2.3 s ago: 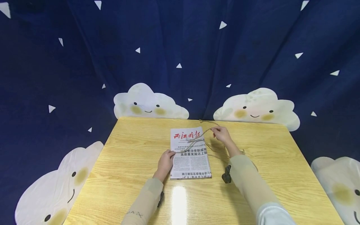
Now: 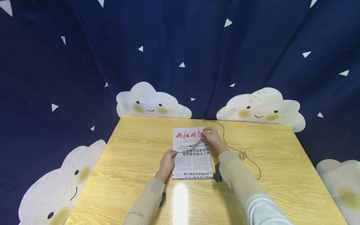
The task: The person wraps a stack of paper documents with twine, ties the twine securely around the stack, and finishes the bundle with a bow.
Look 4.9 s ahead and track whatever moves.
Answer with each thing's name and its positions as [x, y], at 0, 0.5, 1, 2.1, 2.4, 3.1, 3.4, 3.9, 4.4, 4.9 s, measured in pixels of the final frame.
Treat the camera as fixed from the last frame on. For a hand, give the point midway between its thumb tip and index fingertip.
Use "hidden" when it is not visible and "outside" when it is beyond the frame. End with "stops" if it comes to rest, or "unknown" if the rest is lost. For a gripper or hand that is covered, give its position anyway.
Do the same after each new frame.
long brown twine: [196, 145] [194, 148] [192, 149] [190, 146] [191, 151] [196, 149] [197, 149] [198, 149] [197, 151] [197, 154]
right hand: [204, 131] [196, 141] [194, 147] [192, 143] [193, 147] [215, 133] [229, 140] [233, 150] [239, 146] [256, 149]

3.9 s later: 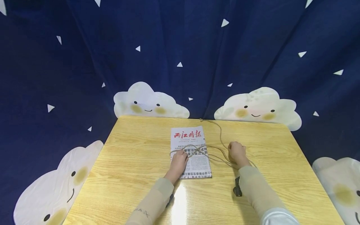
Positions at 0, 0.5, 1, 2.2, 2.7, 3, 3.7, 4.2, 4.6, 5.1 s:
left hand: [190, 158] [180, 157] [155, 153] [180, 150] [184, 152] [175, 149] [155, 148] [183, 145] [191, 151] [183, 149]
right hand: [230, 149] [237, 146] [254, 148] [244, 160] [244, 165] [248, 159] [252, 161] [235, 152] [232, 156] [235, 158]

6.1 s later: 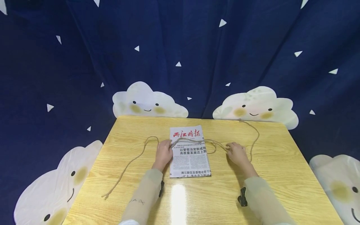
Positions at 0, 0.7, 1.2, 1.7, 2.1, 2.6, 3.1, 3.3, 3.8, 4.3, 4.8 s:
long brown twine: [192, 141] [192, 141] [191, 144] [191, 146] [191, 146] [191, 148] [191, 148] [192, 145] [192, 148] [196, 148] [199, 153]
left hand: [172, 144] [175, 147] [163, 147] [158, 148] [177, 147] [174, 149] [173, 153] [177, 157] [182, 169] [178, 160] [179, 153]
right hand: [228, 149] [219, 149] [228, 149] [231, 151] [217, 148] [218, 149] [215, 145] [211, 143] [203, 145] [210, 152] [213, 165]

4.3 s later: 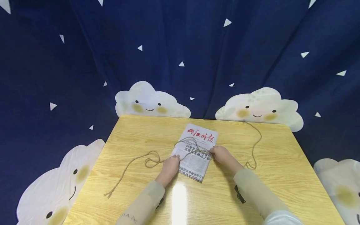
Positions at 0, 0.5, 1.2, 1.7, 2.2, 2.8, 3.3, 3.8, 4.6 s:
stack of folded newspapers: [194, 152] [198, 152] [199, 154] [199, 154] [199, 153] [202, 152] stops
long brown twine: [198, 149] [200, 154] [200, 157] [201, 158] [200, 158] [202, 159] [202, 160] [203, 159] [201, 155]
left hand: [180, 161] [181, 153] [181, 152] [177, 158] [174, 160] [177, 153] [178, 150] [182, 152] [180, 147]
right hand: [212, 153] [215, 166] [213, 166] [221, 151] [222, 148] [227, 155] [228, 158] [230, 156] [232, 154]

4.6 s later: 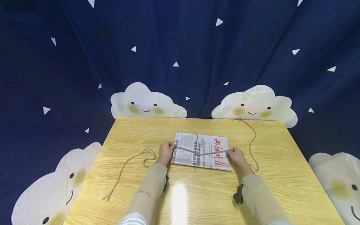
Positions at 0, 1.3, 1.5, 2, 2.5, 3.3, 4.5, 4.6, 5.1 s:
stack of folded newspapers: [201, 151] [202, 152] [202, 153] [201, 154] [201, 152] [203, 139] [201, 157] [201, 158] [200, 155]
long brown twine: [197, 154] [198, 155] [198, 156] [197, 158] [195, 156] [196, 141] [194, 158] [194, 158] [193, 155]
left hand: [176, 146] [178, 151] [178, 150] [176, 148] [176, 146] [174, 136] [175, 155] stops
right hand: [228, 152] [230, 153] [231, 155] [229, 157] [230, 153] [233, 140] [228, 158] stops

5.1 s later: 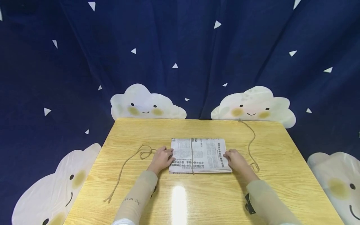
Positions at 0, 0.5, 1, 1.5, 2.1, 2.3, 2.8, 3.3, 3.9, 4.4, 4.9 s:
left hand: [175, 157] [169, 153] [157, 146] [162, 133] [198, 143] [202, 149] [197, 154] [174, 155] stops
right hand: [227, 157] [225, 158] [225, 158] [225, 158] [225, 158] [225, 158] [225, 158] [225, 158] [225, 157] [225, 157] [201, 147]

